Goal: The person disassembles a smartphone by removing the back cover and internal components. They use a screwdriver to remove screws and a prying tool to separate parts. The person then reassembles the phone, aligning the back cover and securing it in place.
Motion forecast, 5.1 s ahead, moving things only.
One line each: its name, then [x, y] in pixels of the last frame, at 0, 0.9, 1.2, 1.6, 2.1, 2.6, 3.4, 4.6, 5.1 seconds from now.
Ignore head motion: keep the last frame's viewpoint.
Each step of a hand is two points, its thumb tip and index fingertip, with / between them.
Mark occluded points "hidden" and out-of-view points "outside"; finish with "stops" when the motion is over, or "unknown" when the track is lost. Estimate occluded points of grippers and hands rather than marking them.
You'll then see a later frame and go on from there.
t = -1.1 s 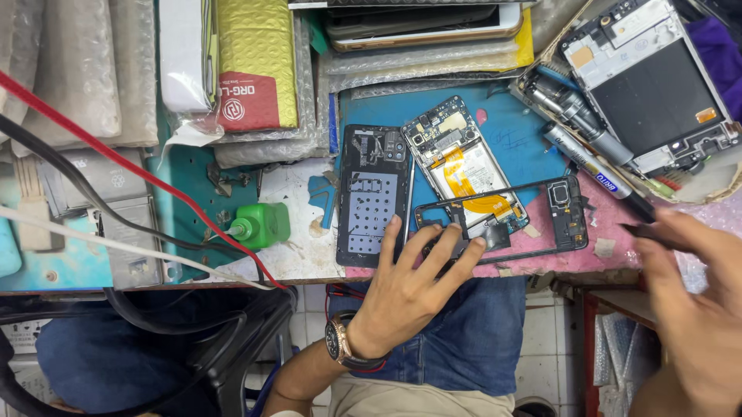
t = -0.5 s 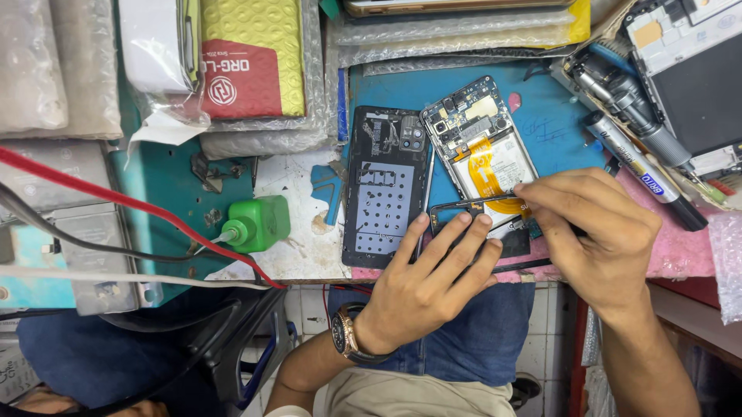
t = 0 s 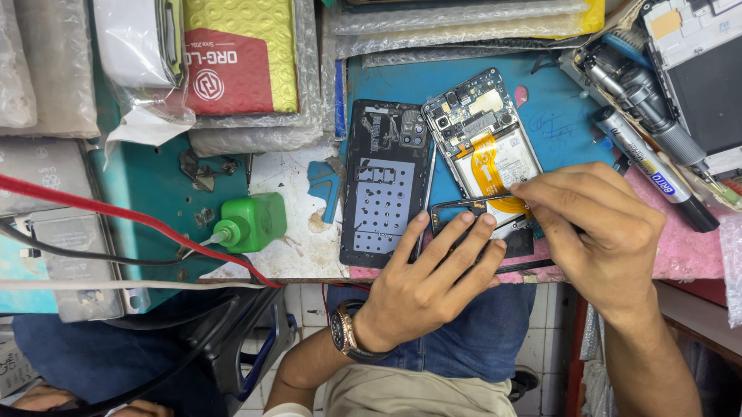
black phone midframe: [517, 232] [514, 232] [516, 232] [515, 233] [521, 241] [519, 260] stops
thin metal prying tool: [517, 218] [514, 219] [514, 220] [512, 220] [566, 225] [573, 276] [509, 260] [503, 252] [509, 254]
left hand: [493, 275]/[495, 245] [493, 277]/[495, 245] [493, 277]/[495, 245] [493, 277]/[494, 245] [486, 289]/[495, 264] [475, 303]/[484, 292] stops
right hand: [530, 197]/[525, 183] [525, 195]/[524, 182] [521, 193]/[523, 182] [519, 201]/[521, 192] [569, 221]/[577, 219] [578, 277]/[593, 273] [520, 255]/[516, 259] [523, 255]/[511, 250] [532, 259]/[519, 252]

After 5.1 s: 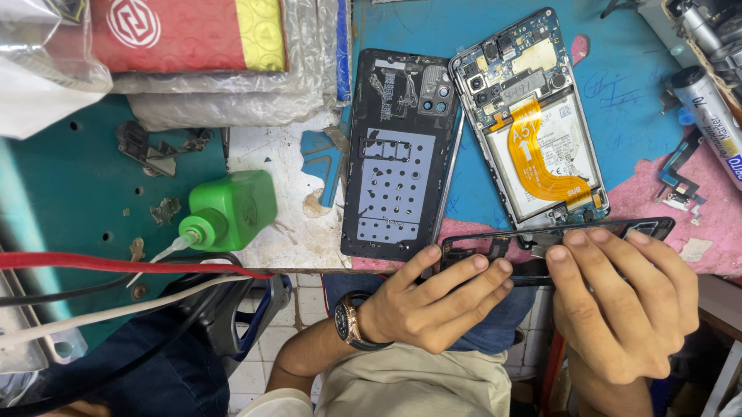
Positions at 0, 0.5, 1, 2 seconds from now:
thin metal prying tool: [543, 243] [546, 243] [543, 239] [600, 299]
right hand: [571, 252]/[555, 243] [574, 254]/[556, 242] [561, 244]/[552, 237] [576, 329]/[578, 340]

